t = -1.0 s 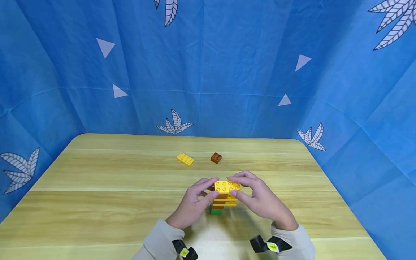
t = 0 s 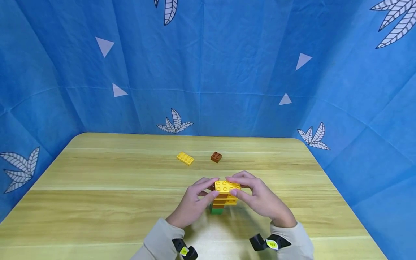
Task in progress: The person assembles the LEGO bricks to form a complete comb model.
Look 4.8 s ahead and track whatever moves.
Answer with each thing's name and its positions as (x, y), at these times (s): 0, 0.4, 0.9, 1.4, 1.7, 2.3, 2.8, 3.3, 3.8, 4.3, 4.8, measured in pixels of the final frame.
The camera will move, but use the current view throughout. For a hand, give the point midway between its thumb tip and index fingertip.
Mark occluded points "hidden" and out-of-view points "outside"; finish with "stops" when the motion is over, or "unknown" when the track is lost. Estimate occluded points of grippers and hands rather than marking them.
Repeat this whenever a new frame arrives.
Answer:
left hand: (222, 184) (221, 184) (221, 184) (221, 184) (221, 185) (222, 191) (222, 195) stops
right hand: (229, 184) (229, 185) (229, 185) (229, 186) (228, 187) (228, 187) (228, 186) (237, 173) (237, 169) (232, 163) (226, 159)

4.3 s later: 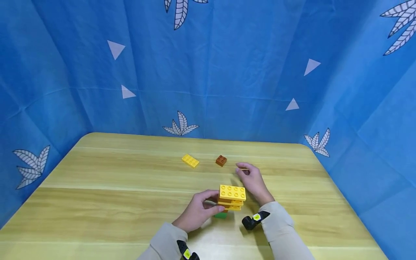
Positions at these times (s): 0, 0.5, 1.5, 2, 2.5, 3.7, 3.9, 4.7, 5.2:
small brown square LEGO brick: (221, 160) (221, 160) (220, 159) (221, 159) (222, 159) (236, 165) (237, 167) (241, 167) (236, 166)
right hand: (237, 166) (231, 162) (223, 159) (223, 159) (221, 157) (238, 163) (239, 164) (242, 165) (237, 164)

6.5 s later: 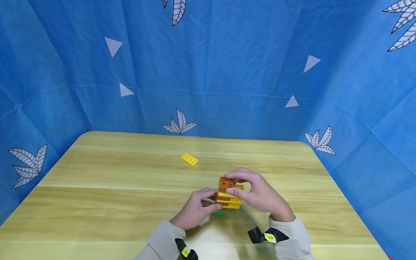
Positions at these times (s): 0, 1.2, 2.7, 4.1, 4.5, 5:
left hand: (225, 197) (226, 180) (201, 162) (192, 158) (192, 163) (195, 166)

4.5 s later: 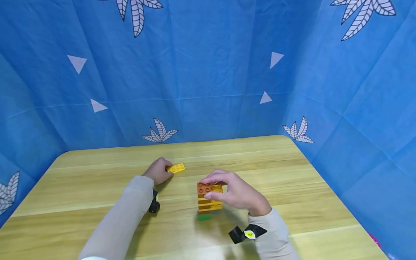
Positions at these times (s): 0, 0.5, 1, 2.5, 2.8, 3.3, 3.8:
flat yellow 2x4 LEGO plate: (176, 168) (177, 169) (191, 164) (209, 184) stops
left hand: (176, 169) (177, 171) (190, 167) (207, 186) stops
right hand: (203, 188) (203, 188) (202, 188) (209, 182) (209, 183) stops

